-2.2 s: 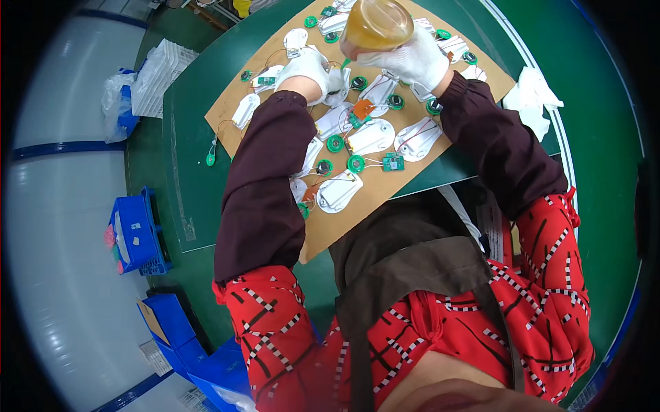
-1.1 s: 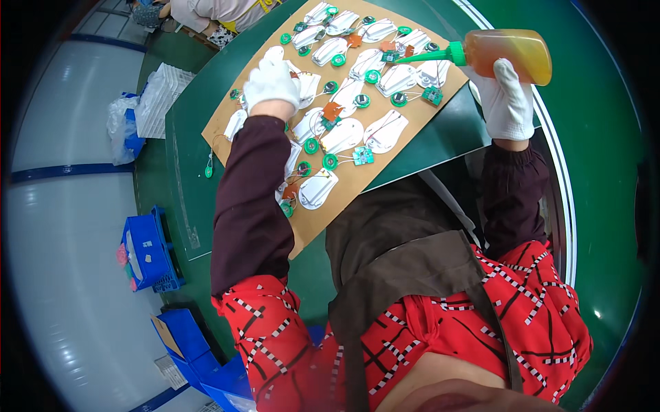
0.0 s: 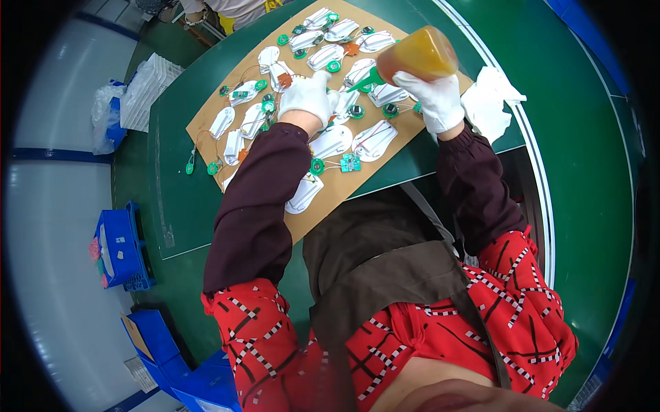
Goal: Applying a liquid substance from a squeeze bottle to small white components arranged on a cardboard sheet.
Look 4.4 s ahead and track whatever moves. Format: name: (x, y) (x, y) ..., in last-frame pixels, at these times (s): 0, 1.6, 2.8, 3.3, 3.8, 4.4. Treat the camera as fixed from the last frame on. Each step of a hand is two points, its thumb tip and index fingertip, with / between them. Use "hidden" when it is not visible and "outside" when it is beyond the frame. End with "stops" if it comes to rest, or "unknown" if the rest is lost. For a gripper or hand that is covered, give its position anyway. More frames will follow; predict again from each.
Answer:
squeeze bottle of amber liquid with green nozzle: (415, 58) (394, 59) (409, 66) (416, 65) (506, 98) (498, 105)
left hand: (332, 95)/(324, 79) (357, 99)/(332, 78) (350, 99)/(333, 77) (349, 99)/(334, 76) (340, 97)/(330, 76) (374, 144)/(370, 129)
right hand: (399, 76)/(401, 59) (375, 85)/(384, 52) (387, 91)/(398, 59) (395, 90)/(401, 65) (514, 103)/(502, 83) (506, 114)/(496, 90)

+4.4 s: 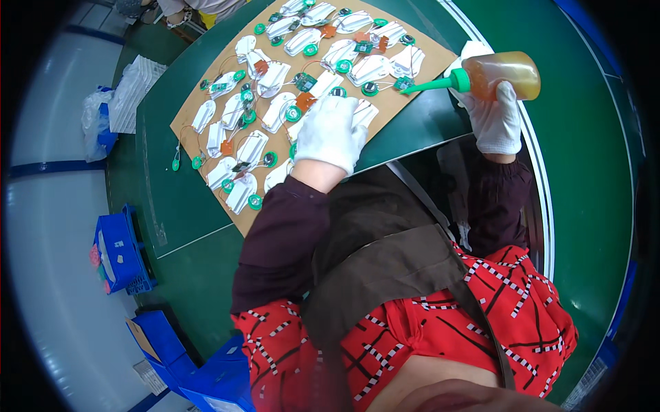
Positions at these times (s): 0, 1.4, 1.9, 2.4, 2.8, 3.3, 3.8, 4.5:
squeeze bottle of amber liquid with green nozzle: (493, 76) (434, 85) (431, 86) (427, 91) (435, 98) (427, 90) (425, 97) (436, 102)
left hand: (360, 124)/(354, 108) (351, 102)/(340, 94) (369, 114)/(345, 111) (370, 118)/(345, 117) (366, 119)/(347, 113) (369, 118)/(345, 114) (372, 116)/(347, 115) (361, 120)/(345, 112)
right hand: (502, 84)/(490, 61) (413, 113)/(427, 77) (403, 114)/(419, 74) (400, 121)/(416, 77) (412, 127)/(423, 86) (399, 119)/(415, 75) (397, 128)/(416, 82) (415, 132)/(429, 89)

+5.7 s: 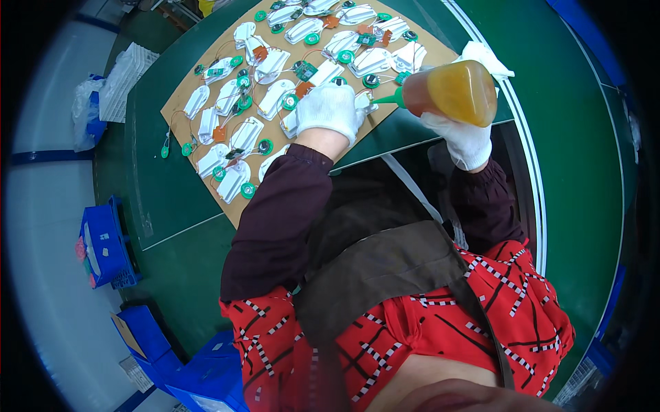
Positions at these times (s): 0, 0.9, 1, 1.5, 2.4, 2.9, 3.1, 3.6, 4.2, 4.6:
squeeze bottle of amber liquid with green nozzle: (445, 93) (537, 98) (528, 93) (522, 88) (532, 99) (500, 77) (511, 88) (517, 93) (508, 85) (506, 84)
white plastic component with wired circuit board: (363, 104) (352, 105) (349, 108) (349, 108) hidden hidden hidden hidden hidden hidden
white plastic component with wired circuit board: (409, 58) (409, 58) (409, 58) (409, 58) (404, 62) (399, 67) (393, 68) stops
left hand: (367, 109)/(346, 104) (349, 113)/(332, 88) (350, 89)/(332, 74) (361, 47)/(350, 42) (407, 59)/(393, 50) (394, 54)/(387, 43) (397, 66)/(385, 49) (394, 59)/(377, 34) (386, 58)/(373, 47) (378, 60)/(368, 54)
right hand: (420, 120)/(436, 81) (553, 114)/(532, 80) (541, 107)/(525, 78) (528, 99)/(519, 74) (534, 107)/(531, 87) (483, 85)/(501, 70) (501, 96)/(510, 80) (514, 101)/(520, 83) (500, 94)/(511, 80) (500, 90)/(508, 76)

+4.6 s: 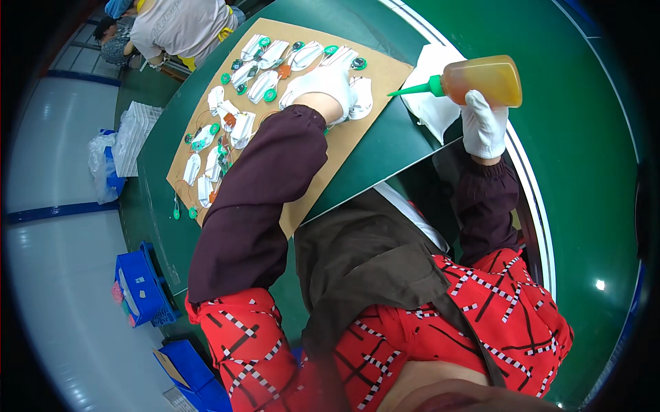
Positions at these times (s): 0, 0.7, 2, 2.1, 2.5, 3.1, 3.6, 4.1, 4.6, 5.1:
squeeze bottle of amber liquid with green nozzle: (475, 82) (441, 74) (437, 72) (436, 73) (445, 80) (450, 80) (449, 80) (453, 86) (550, 97) (518, 79)
left hand: (348, 92)/(339, 88) (359, 78)/(352, 67) (387, 94)/(361, 72) (387, 94)/(362, 72) (383, 96)/(361, 75) (378, 90)/(357, 75) (381, 95)/(360, 74) (380, 95)/(359, 74) (381, 98)/(359, 67) (289, 73)/(286, 67)
right hand: (469, 92)/(476, 72) (421, 96)/(431, 65) (412, 95)/(425, 57) (410, 96)/(421, 56) (419, 102)/(428, 76) (424, 101)/(434, 75) (425, 103)/(436, 73) (428, 108)/(443, 72) (555, 108)/(544, 78) (520, 88)/(512, 62)

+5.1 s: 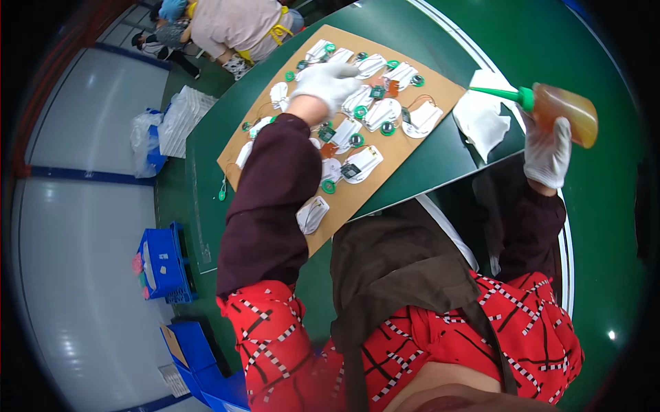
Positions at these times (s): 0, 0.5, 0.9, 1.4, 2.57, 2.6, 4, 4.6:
squeeze bottle of amber liquid with green nozzle: (559, 112) (518, 84) (467, 64) (396, 60) (393, 67) (393, 67) (516, 83) (454, 86)
left hand: (358, 80)/(354, 74) (357, 94)/(354, 93) (354, 95)/(348, 91) (350, 102)/(346, 101) (350, 103)/(346, 103) (350, 103)/(346, 102) (391, 106)/(380, 107) (377, 105)/(378, 109)
right hand: (560, 121)/(555, 95) (519, 95)/(514, 70) (452, 79)/(455, 61) (373, 85)/(389, 56) (369, 96)/(387, 62) (369, 96)/(387, 61) (510, 96)/(514, 71) (430, 112)/(444, 77)

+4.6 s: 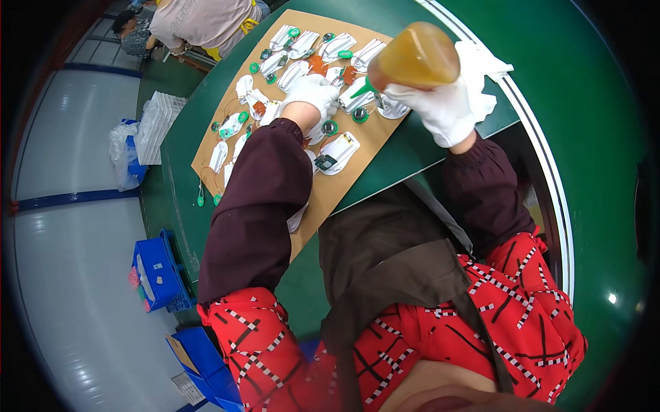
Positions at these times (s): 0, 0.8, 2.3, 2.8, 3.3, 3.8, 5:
squeeze bottle of amber liquid with green nozzle: (412, 60) (390, 67) (526, 54) (483, 11) outside outside (261, 22)
left hand: (338, 90)/(339, 93) (333, 100)/(331, 102) (337, 89)/(340, 85) (277, 81)/(277, 76) (281, 83)/(281, 77) (292, 81)/(288, 78) (280, 86)/(282, 81)
right hand: (389, 91)/(401, 51) (366, 102)/(378, 61) (535, 61)/(517, 30) (496, 17)/outside outside outside (252, 48)/(249, 21)

